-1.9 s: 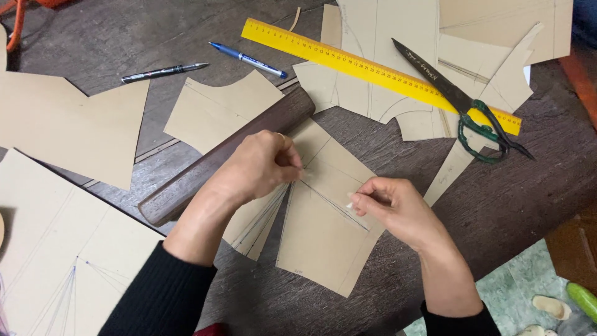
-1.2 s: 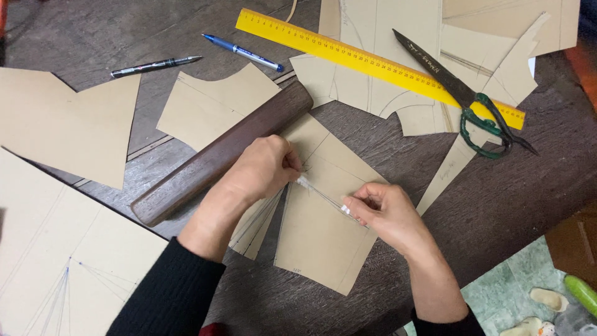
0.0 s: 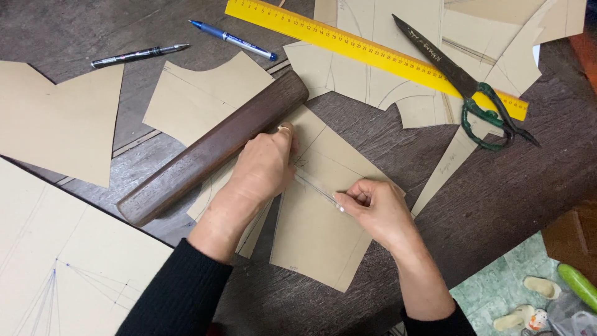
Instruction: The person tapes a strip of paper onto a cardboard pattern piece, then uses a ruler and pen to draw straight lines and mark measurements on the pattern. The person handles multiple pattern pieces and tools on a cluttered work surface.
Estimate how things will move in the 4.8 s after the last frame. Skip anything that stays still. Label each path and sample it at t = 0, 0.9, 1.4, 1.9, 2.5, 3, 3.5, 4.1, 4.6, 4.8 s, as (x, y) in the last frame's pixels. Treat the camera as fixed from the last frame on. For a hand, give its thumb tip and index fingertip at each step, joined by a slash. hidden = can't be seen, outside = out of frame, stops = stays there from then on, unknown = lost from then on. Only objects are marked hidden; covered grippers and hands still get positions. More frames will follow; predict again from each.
clear adhesive tape strip: (318, 189) (316, 190) (316, 190) (317, 191) (317, 189) (317, 188) (327, 195) (329, 191) (332, 199) (335, 198)
left hand: (286, 166)/(287, 147) (289, 170)/(286, 148) (288, 171)/(286, 150) (289, 172)/(285, 150) (292, 172)/(284, 150) (290, 175)/(289, 167) (310, 223)/(325, 190) (311, 216)/(324, 188) (344, 213)/(351, 212) (349, 209)/(351, 208)
right hand: (339, 197)/(344, 201) (341, 201)/(345, 205) (341, 200)/(345, 204) (339, 199)/(344, 205) (339, 198)/(344, 204) (340, 198)/(345, 201) (344, 193)/(342, 209) (343, 178)/(333, 191) (345, 187)/(337, 203) (349, 185)/(341, 202)

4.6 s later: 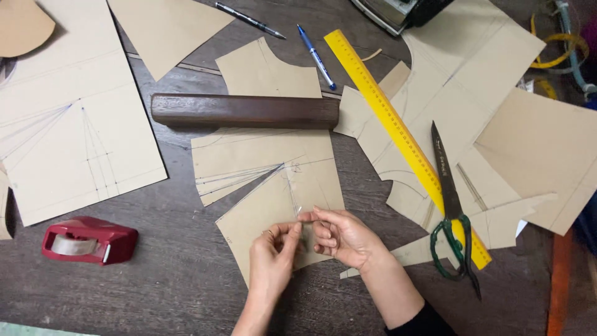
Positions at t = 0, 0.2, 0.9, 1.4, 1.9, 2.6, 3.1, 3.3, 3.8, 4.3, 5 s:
clear adhesive tape strip: (298, 211) (301, 213) (302, 208) (301, 207) (301, 208) (296, 204) (295, 199) (294, 200) (295, 203) stops
left hand: (300, 227)/(304, 232) (305, 228)/(308, 229) (302, 218)/(303, 228) (301, 218)/(302, 226) (298, 222)/(301, 220) (295, 219)/(289, 214) (295, 206)/(285, 205) (300, 215)/(285, 208) (286, 212)/(286, 211) (294, 221)/(298, 215) (294, 217)/(297, 220)
right hand: (315, 210)/(300, 219) (318, 211)/(303, 220) (320, 209)/(304, 217) (321, 208)/(304, 215) (324, 206)/(302, 216) (346, 196)/(301, 212) (353, 199)/(299, 208) (353, 200)/(298, 208) (347, 203)/(300, 213) (340, 204)/(303, 220) (351, 204)/(301, 214)

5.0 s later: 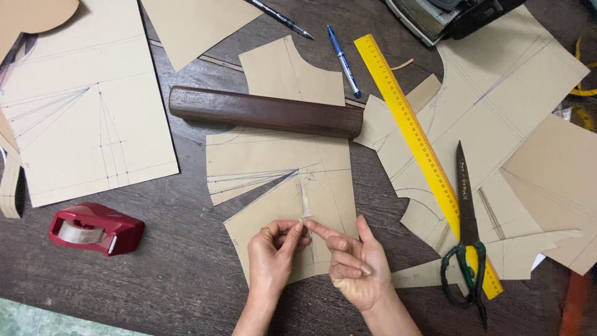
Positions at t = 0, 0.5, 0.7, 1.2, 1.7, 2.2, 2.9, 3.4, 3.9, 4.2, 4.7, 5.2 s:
left hand: (301, 225)/(303, 228) (296, 216)/(309, 234) (300, 214)/(307, 233) (302, 215)/(310, 226) (300, 216)/(307, 237) (297, 211)/(306, 233) (293, 221)/(306, 231) (297, 239)/(301, 235) (300, 242)/(298, 237) (301, 244)/(299, 238) (301, 243)/(297, 241) (296, 242)/(295, 246)
right hand: (361, 217)/(308, 222) (356, 221)/(308, 227) (356, 223)/(309, 230) (360, 228)/(310, 237) (361, 225)/(311, 237) (359, 226)/(308, 236) (357, 228)/(307, 238) stops

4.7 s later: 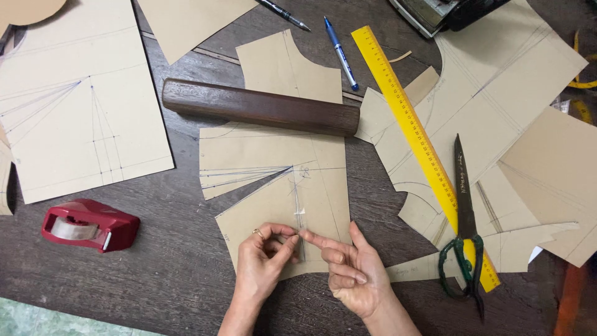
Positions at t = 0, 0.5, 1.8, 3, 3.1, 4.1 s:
green-handled tailor scissors: (466, 229) (466, 229) (466, 229) (467, 227) (476, 226) (404, 232)
left hand: (298, 237)/(294, 235) (293, 237)/(293, 240) (286, 231)/(294, 242) (299, 231)/(302, 238) (302, 231)/(304, 238) (302, 227)/(302, 234)
right hand: (352, 225)/(304, 234) (352, 225)/(305, 233) (309, 239)/(310, 244) (457, 272)/(485, 229) (464, 271)/(494, 228) (419, 223)/(410, 255)

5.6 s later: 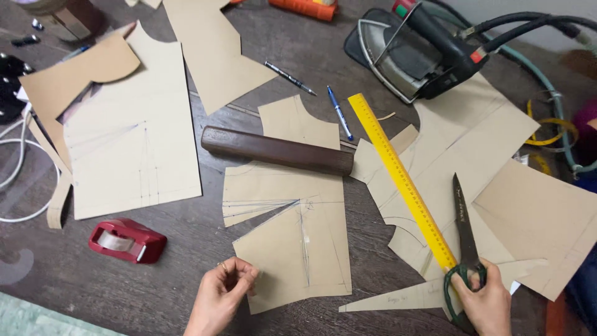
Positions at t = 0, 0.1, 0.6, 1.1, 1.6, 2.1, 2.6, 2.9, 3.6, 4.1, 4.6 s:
green-handled tailor scissors: (469, 259) (468, 256) (460, 249) stops
long dark wooden weight block: (277, 151) (277, 151) (277, 151) (277, 151) (275, 153) (200, 122) (149, 119) (142, 123) stops
left hand: (255, 271)/(255, 279) (250, 271)/(247, 276) (210, 260)/(208, 266) (240, 188)/(240, 142) (265, 169)/(287, 129) (205, 143)/(204, 94) (153, 135)/(142, 91) (184, 142)/(173, 101) (253, 270)/(242, 225) (255, 272)/(238, 233) (255, 272)/(239, 234)
right hand: (454, 276)/(475, 265) (453, 277)/(477, 261) (448, 269)/(473, 252) (369, 291)/(373, 281) (376, 306)/(377, 311) (356, 308)/(365, 318) (364, 302)/(361, 303) (365, 297)/(358, 291) (357, 285)/(350, 290) (349, 280)/(352, 282) (352, 274)/(350, 286)

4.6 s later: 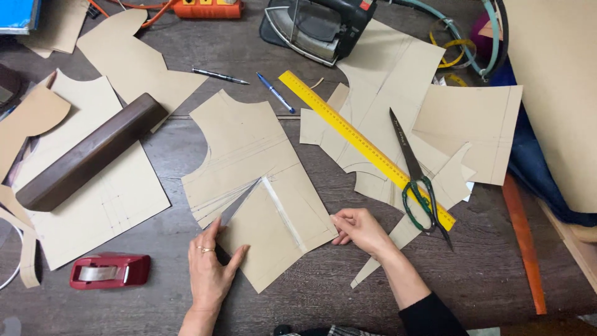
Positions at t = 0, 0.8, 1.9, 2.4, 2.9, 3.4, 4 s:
left hand: (245, 248)/(217, 218) (245, 248)/(217, 218) (245, 248)/(217, 219) (244, 246)/(220, 217) (233, 255)/(213, 229) (220, 266)/(204, 241) (219, 266)/(205, 244)
right hand: (331, 219)/(333, 230) (330, 219)/(331, 227) (330, 221)/(332, 226) (326, 225)/(330, 228) (318, 224)/(322, 235) (317, 229)/(324, 236) (317, 229)/(324, 236)

